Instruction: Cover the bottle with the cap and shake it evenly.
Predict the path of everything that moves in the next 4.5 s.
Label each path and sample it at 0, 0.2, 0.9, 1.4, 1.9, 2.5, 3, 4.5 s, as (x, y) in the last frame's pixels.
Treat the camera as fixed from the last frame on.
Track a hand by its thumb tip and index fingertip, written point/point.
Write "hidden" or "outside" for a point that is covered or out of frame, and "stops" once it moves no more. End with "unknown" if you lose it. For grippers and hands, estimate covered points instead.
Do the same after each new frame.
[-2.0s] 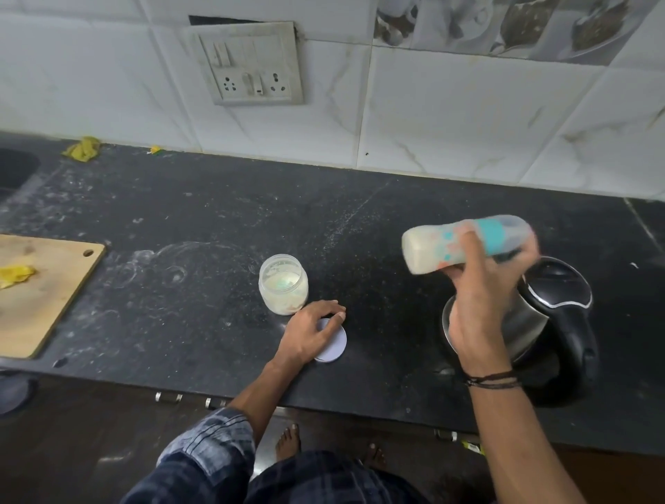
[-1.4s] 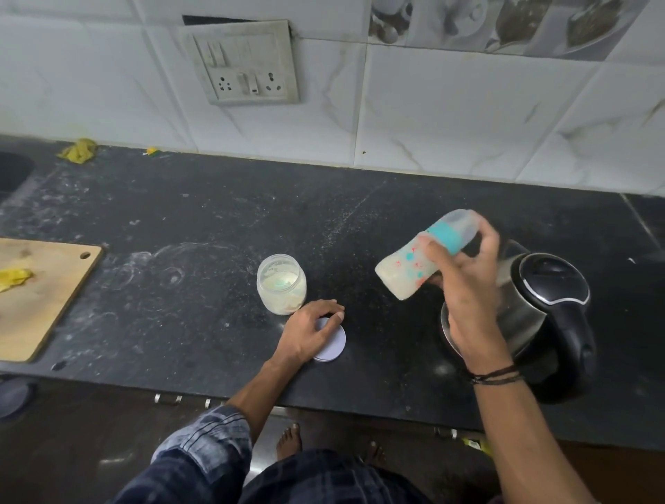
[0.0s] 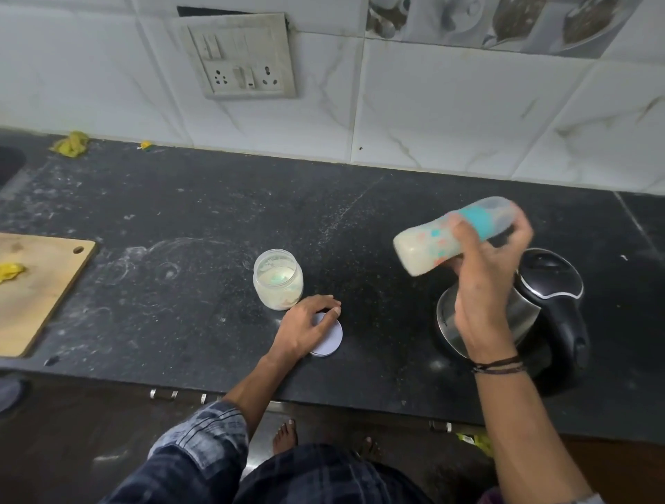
baby bottle with teal collar and clear cap: (454, 236) (430, 244) (468, 231) (463, 233) (462, 231) (464, 230) (478, 229) (438, 234)
right hand: (451, 220)/(495, 206) (429, 229)/(473, 205) (461, 217)/(500, 214) (456, 219)/(496, 212) (453, 218)/(494, 211) (458, 215)/(501, 207) (471, 214)/(511, 211) (438, 217)/(481, 200)

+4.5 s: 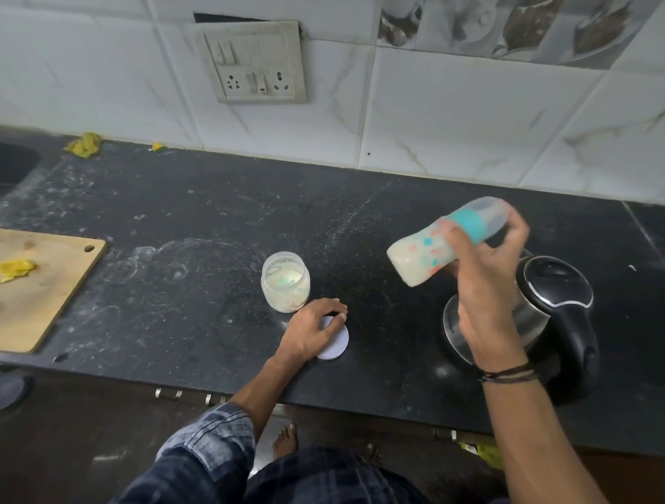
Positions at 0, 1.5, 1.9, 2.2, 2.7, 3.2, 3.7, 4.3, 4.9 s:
baby bottle with teal collar and clear cap: (448, 240) (488, 227) (441, 245) (454, 243) (441, 250) (439, 251) (443, 245) (443, 249) (488, 231)
right hand: (448, 223)/(492, 207) (479, 212)/(523, 211) (444, 227)/(486, 214) (451, 225)/(497, 212) (444, 232)/(483, 217) (449, 227)/(487, 216) (446, 224)/(484, 215) (444, 229)/(487, 213) (477, 214)/(529, 209)

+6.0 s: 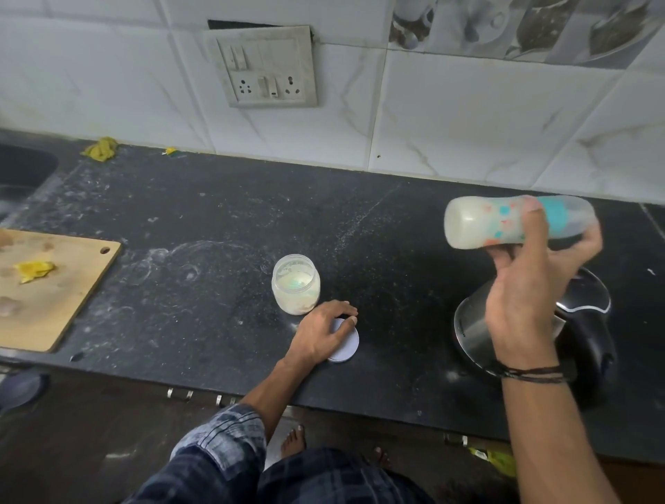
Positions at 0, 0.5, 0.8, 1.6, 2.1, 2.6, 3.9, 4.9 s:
baby bottle with teal collar and clear cap: (519, 220) (497, 232) (492, 234) (496, 237) (492, 242) (501, 243) (454, 253) (480, 240)
right hand: (512, 205)/(553, 203) (491, 216)/(533, 217) (486, 218)/(527, 216) (490, 224)/(528, 219) (485, 228)/(523, 223) (498, 225)/(542, 221) (455, 233)/(501, 215) (477, 224)/(521, 216)

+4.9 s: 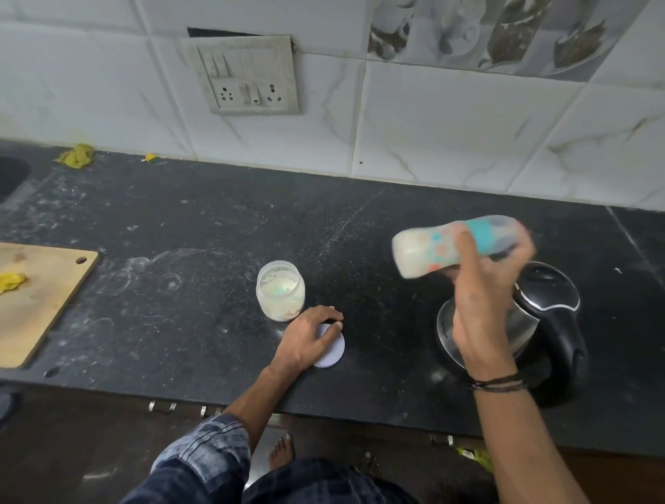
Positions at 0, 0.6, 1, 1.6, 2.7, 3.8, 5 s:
baby bottle with teal collar and clear cap: (457, 244) (430, 258) (454, 245) (475, 244) (470, 244) (470, 243) (445, 250)
right hand: (454, 229)/(495, 220) (439, 235)/(478, 218) (449, 229)/(494, 217) (471, 229)/(508, 225) (464, 230)/(502, 227) (465, 227)/(503, 224) (445, 231)/(484, 221)

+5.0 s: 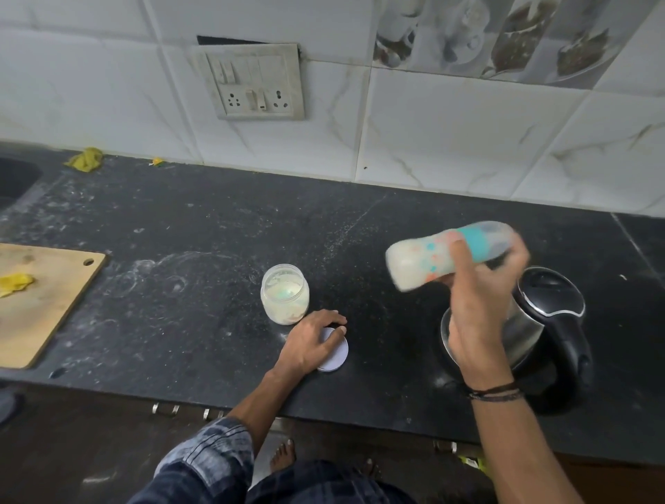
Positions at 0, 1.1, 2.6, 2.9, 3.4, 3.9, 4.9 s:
baby bottle with teal collar and clear cap: (450, 255) (445, 257) (430, 263) (439, 261) (423, 263) (450, 258) (468, 250)
right hand: (449, 236)/(489, 226) (443, 242)/(484, 227) (431, 245)/(471, 223) (444, 241)/(481, 228) (429, 242)/(466, 220) (450, 240)/(486, 227) (465, 233)/(508, 225)

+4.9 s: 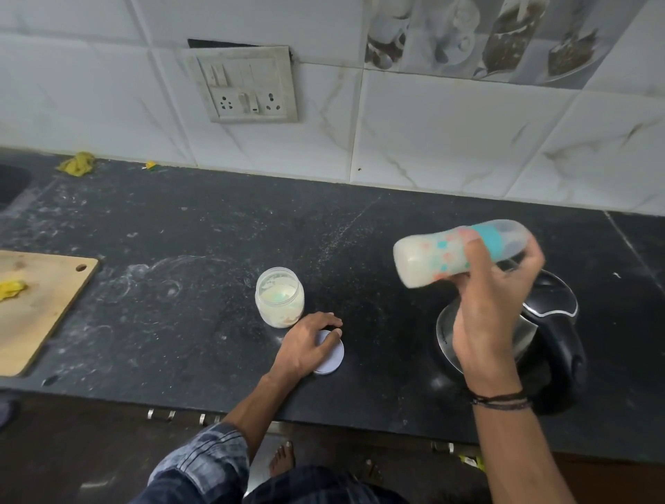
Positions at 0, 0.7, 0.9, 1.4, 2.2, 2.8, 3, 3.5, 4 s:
baby bottle with teal collar and clear cap: (460, 251) (430, 265) (454, 253) (472, 251) (463, 255) (468, 248) (456, 256) (433, 266) (431, 264)
right hand: (457, 235)/(500, 226) (433, 243)/(476, 222) (452, 236)/(493, 223) (468, 236)/(508, 230) (463, 239)/(501, 230) (463, 232)/(502, 224) (456, 235)/(495, 225) (432, 246)/(474, 225) (439, 242)/(480, 224)

